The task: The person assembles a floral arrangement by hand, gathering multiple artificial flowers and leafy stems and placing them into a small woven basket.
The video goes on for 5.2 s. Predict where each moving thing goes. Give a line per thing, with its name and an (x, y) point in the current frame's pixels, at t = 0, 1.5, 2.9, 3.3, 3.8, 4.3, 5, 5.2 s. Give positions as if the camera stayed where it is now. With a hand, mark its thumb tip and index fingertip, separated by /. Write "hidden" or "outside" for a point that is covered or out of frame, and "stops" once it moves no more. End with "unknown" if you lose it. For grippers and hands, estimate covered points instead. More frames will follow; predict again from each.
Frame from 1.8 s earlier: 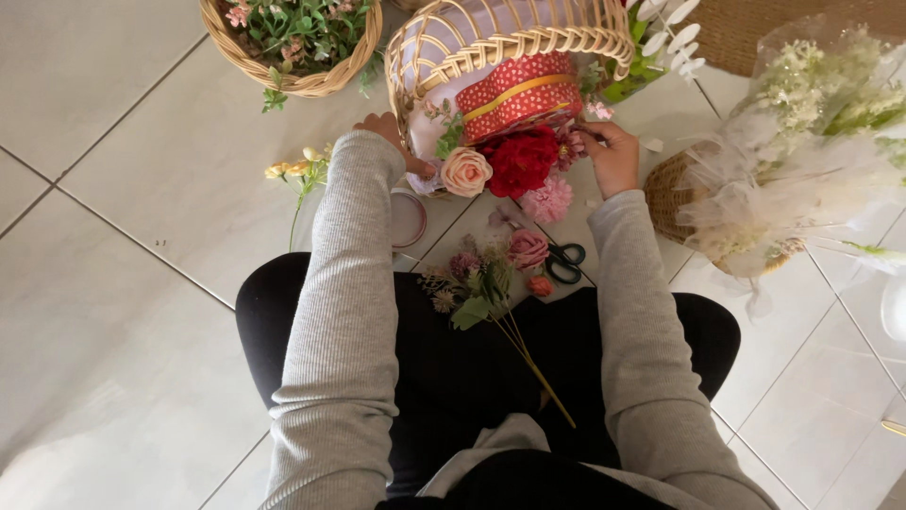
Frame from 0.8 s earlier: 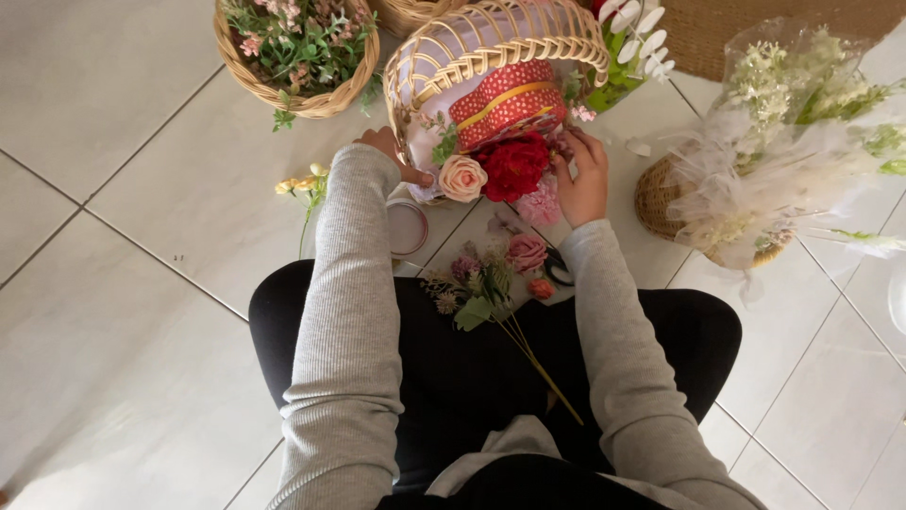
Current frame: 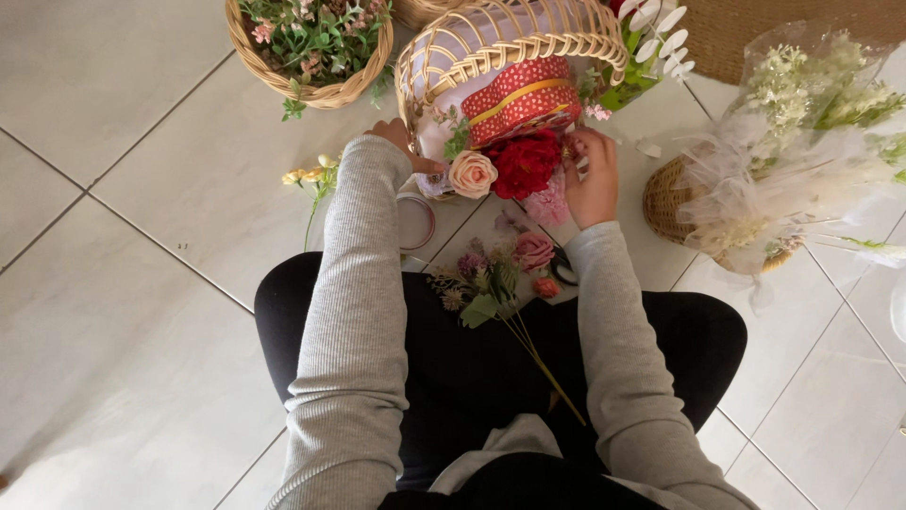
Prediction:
mauve artificial flower: (572, 149) (583, 133) stops
left hand: (458, 180)/(410, 151) (576, 226)/(589, 202) (401, 198)/(388, 213) (400, 171)/(389, 195) (407, 157)/(398, 180) (416, 151)/(400, 178) (414, 151)/(406, 145) (414, 120)/(408, 138)
right hand: (570, 168)/(575, 140) (631, 266)/(629, 256) (599, 256)/(591, 243) (537, 176)/(539, 146) (539, 192)/(528, 179) (532, 168)/(523, 147) (590, 205)/(581, 190) (636, 223)/(633, 211)

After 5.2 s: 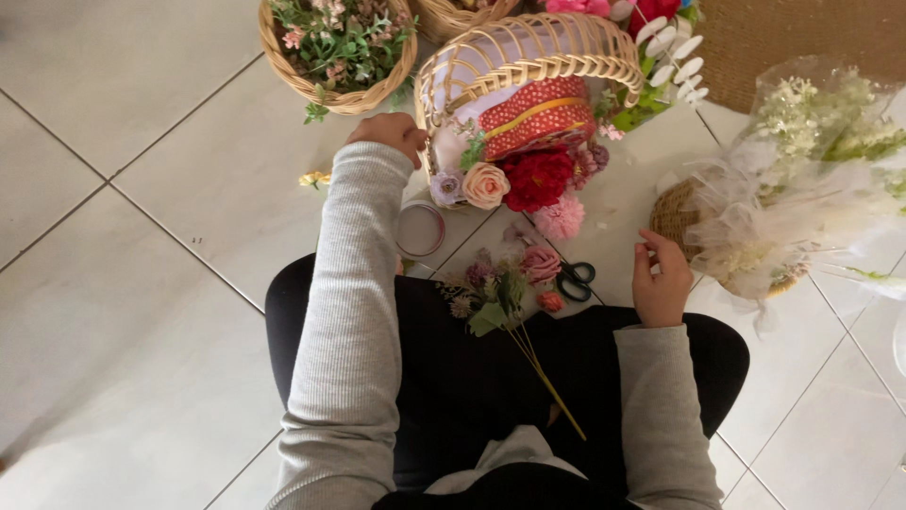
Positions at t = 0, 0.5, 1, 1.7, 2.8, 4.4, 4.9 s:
left hand: (432, 140)/(425, 156) (470, 190)/(453, 154) (481, 140)/(493, 125) (533, 161)/(518, 140) (518, 163)/(505, 147) outside outside
right hand: (645, 252)/(643, 239) (605, 262)/(603, 248) (606, 264)/(607, 251) (597, 255)/(596, 245) (596, 142)/(595, 135) outside unknown

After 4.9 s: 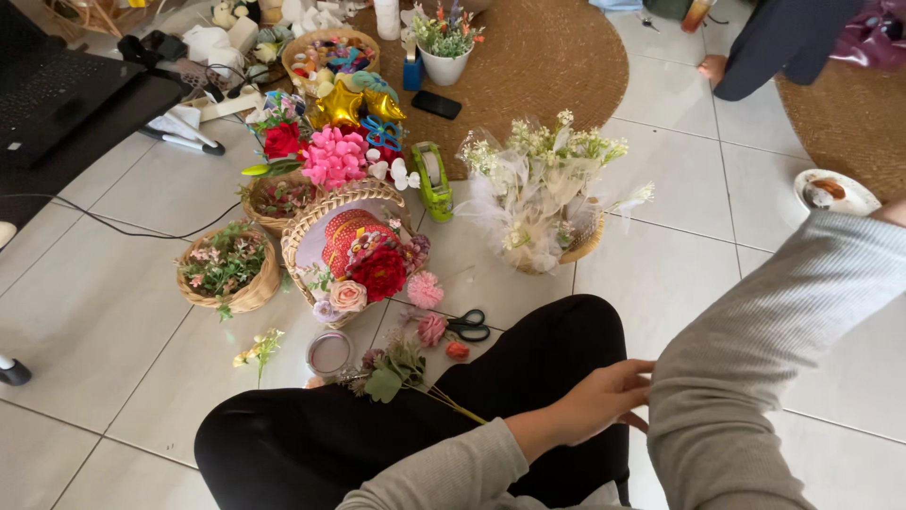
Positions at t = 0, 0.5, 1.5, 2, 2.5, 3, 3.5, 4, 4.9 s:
mauve artificial flower: (418, 246) (418, 246) (418, 246) (418, 246) (418, 246) (418, 246) (418, 246) (418, 246) (393, 250)
left hand: (658, 397)/(672, 379) (623, 488)/(632, 484) (338, 212)/(339, 168) (305, 202)/(305, 180) (319, 216)/(319, 192) (378, 245)/(383, 232) (481, 316)/(496, 301) (285, 298)/(286, 287) (328, 323)/(319, 328)

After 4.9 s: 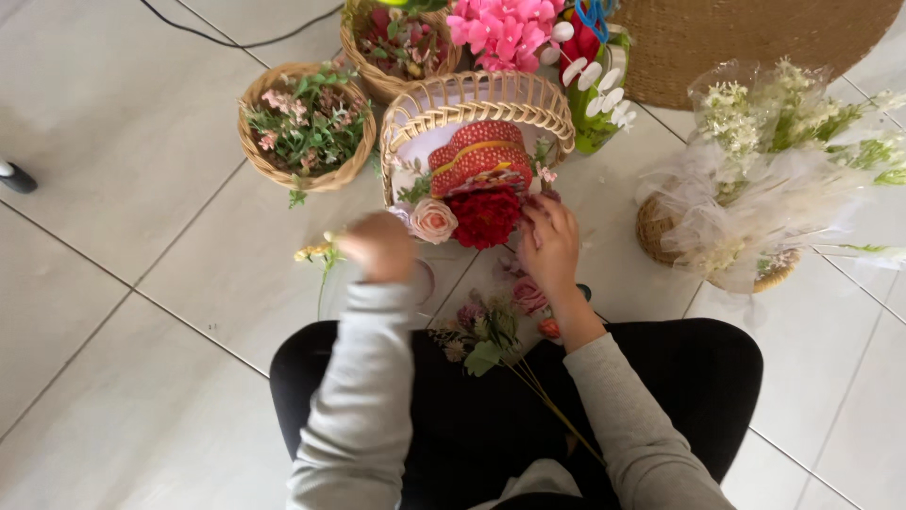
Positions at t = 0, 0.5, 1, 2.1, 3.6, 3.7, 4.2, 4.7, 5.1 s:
left hand: (411, 248)/(397, 247) (530, 246)/(531, 234) (525, 260)/(530, 236) (520, 268)/(528, 241) (394, 227)/(372, 245) (393, 228)/(368, 246) (395, 224)/(374, 246) stops
right hand: (531, 228)/(529, 216) (549, 225)/(553, 211) (549, 223)/(551, 209) (560, 212)/(561, 206) (525, 223)/(525, 220) (524, 222)/(523, 221) (550, 209)/(550, 194) (547, 200)/(547, 197) (546, 208)/(546, 203)

